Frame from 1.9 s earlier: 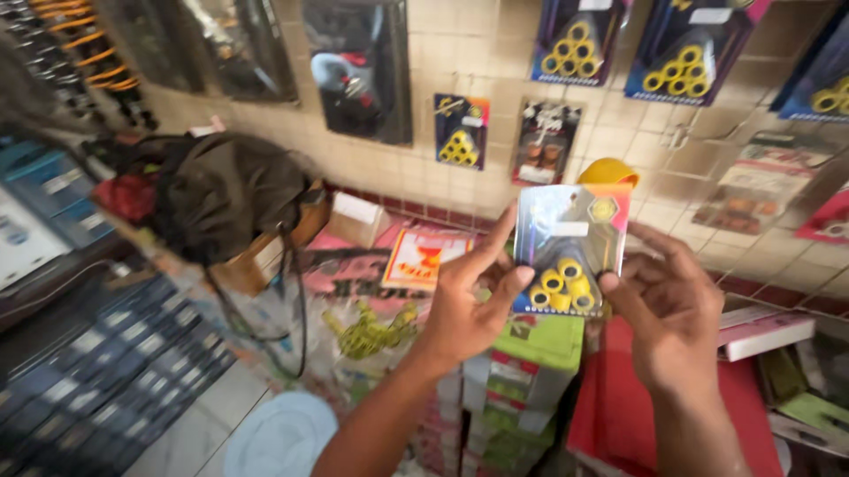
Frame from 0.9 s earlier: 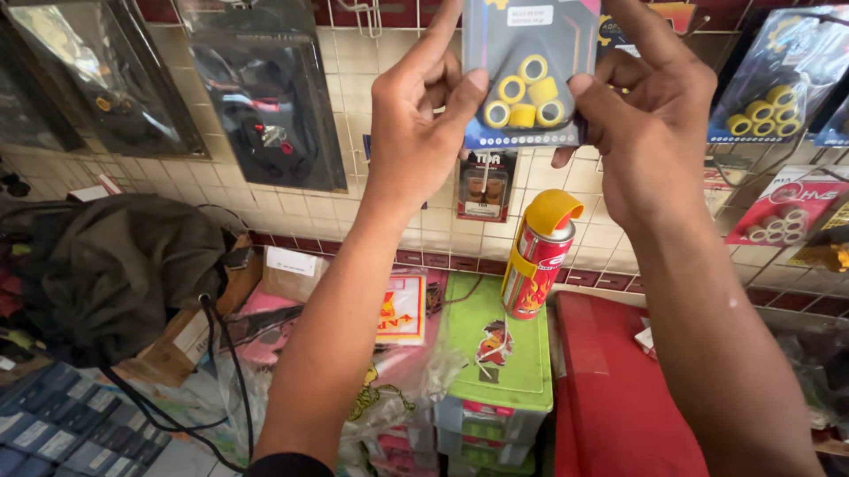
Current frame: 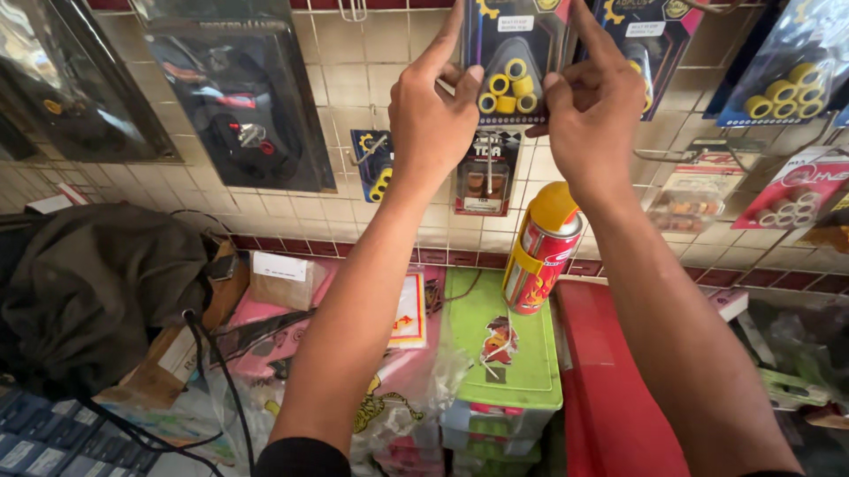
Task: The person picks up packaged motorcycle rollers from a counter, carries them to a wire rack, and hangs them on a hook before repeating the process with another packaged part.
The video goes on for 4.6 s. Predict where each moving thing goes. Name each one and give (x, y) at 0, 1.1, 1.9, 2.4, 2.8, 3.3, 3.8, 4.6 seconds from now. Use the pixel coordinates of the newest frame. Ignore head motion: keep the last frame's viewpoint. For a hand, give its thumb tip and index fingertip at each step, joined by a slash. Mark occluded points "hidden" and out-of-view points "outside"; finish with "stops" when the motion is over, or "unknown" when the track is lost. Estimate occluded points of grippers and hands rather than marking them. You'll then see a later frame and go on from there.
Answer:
blister pack of yellow rollers: (513, 48) (506, 57) (439, 116) (439, 116) hidden hidden hidden hidden
left hand: (477, 74)/outside (472, 75)/(460, 30) (434, 128)/(410, 75) (331, 284)/(319, 241) outside/(211, 464) outside outside outside
right hand: (554, 84)/(578, 7) (546, 87)/(567, 28) (535, 151)/(527, 110) (368, 280)/(347, 259) outside/(255, 455) outside outside unknown

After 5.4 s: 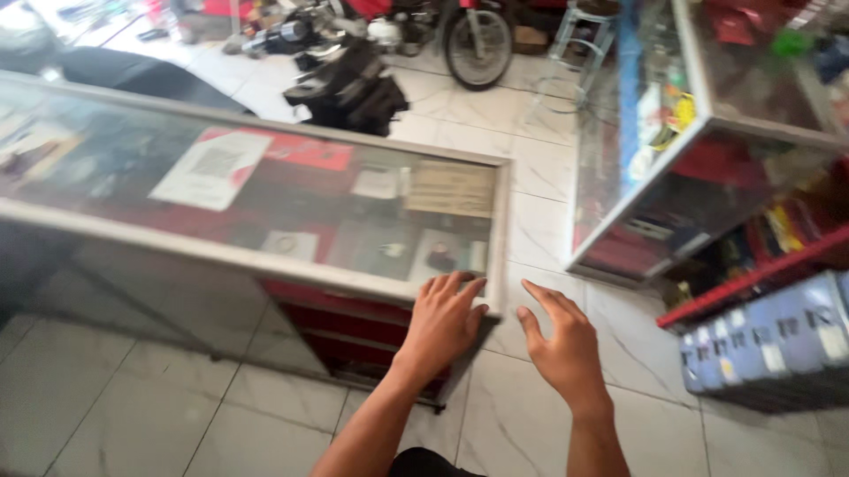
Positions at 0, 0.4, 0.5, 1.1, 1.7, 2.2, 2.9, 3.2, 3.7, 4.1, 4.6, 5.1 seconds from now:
blister pack of red rollers: hidden (7, 147) (7, 147) (7, 147) (7, 147) (7, 147) (7, 147) (7, 147) (7, 147) (7, 147) (12, 130) outside
left hand: (481, 308)/(482, 281) (350, 308)/(346, 279) (297, 312)/(291, 284) (84, 349)/(68, 326) (19, 303)/outside outside outside outside outside outside outside outside
right hand: (521, 310)/(525, 281) (380, 301)/(383, 271) (319, 306)/(321, 278) (82, 336)/(70, 308) (14, 288)/outside outside outside outside outside outside outside outside

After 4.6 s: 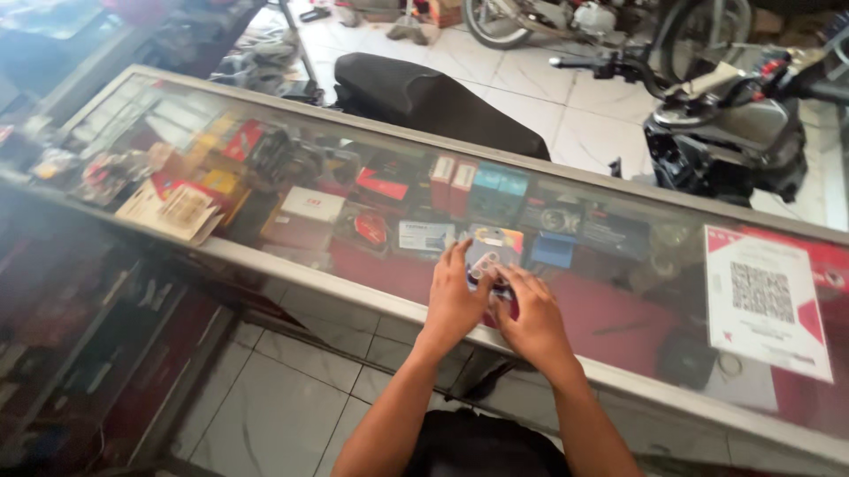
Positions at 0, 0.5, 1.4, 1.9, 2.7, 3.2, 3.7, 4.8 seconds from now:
blister pack of red rollers: (492, 260) (487, 249) (485, 291) (562, 340) outside outside outside outside
left hand: (490, 276)/(466, 238) (479, 253)/(465, 216) (473, 254)/(474, 262) (535, 338)/(550, 339) outside outside outside outside
right hand: (492, 300)/(499, 265) (488, 288)/(491, 268) (505, 300)/(503, 274) (603, 363)/(606, 344) outside outside outside outside

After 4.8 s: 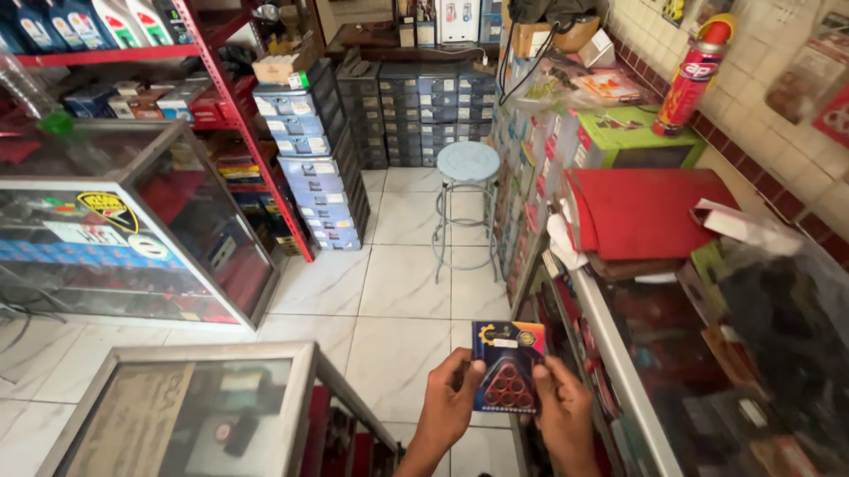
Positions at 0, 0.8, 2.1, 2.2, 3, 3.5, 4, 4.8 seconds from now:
blister pack of red rollers: (508, 366) (499, 229) (463, 113) (467, 102) (513, 41) outside outside outside
left hand: (480, 363)/(482, 370) (478, 240)/(481, 244) (449, 130)/(452, 127) (453, 118)/(457, 115) (502, 58)/(509, 55) outside outside outside
right hand: (538, 367)/(528, 358) (524, 238)/(521, 231) (482, 125)/(485, 119) (488, 115)/(492, 108) (526, 61)/(543, 49) outside outside outside

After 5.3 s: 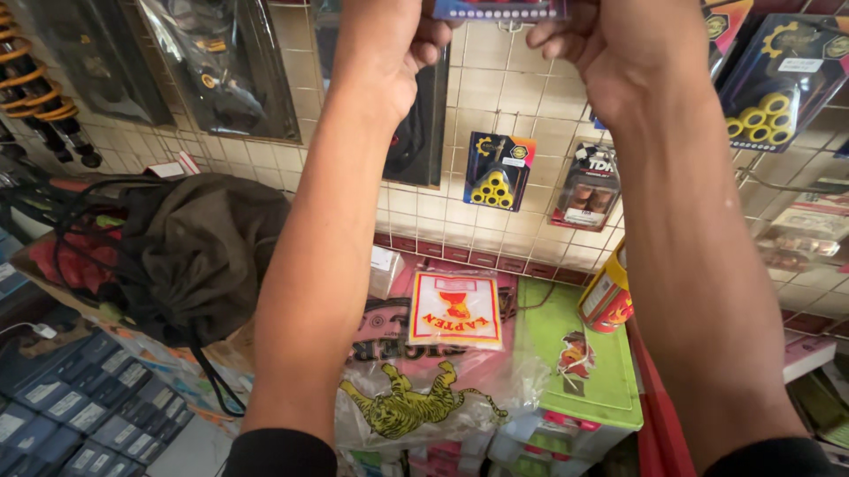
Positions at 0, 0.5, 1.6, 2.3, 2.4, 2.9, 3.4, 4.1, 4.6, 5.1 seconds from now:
blister pack of red rollers: (499, 7) (512, 51) (521, 64) (467, 94) (467, 94) (467, 94) hidden hidden hidden hidden
left hand: outside (475, 60)/(478, 65) (506, 38)/(488, 48) (447, 85)/(431, 68) (429, 119)/(414, 101) (408, 377)/(397, 343) outside outside unknown
right hand: outside (544, 66)/(557, 15) (511, 106)/(520, 47) (490, 169)/(493, 132) (479, 199)/(479, 163) (435, 389)/(422, 351) outside outside unknown

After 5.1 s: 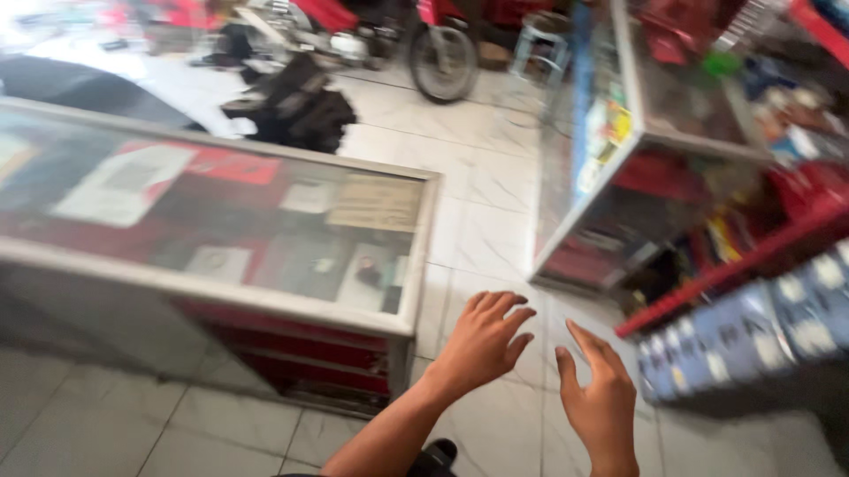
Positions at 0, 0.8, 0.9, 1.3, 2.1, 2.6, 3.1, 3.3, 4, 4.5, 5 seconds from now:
left hand: (529, 337)/(531, 314) (246, 395)/(238, 363) (204, 395)/(194, 364) (29, 389)/(16, 365) outside outside outside outside outside outside outside
right hand: (559, 352)/(569, 324) (277, 398)/(277, 360) (235, 399)/(236, 362) (37, 403)/(32, 367) outside outside outside outside outside outside outside

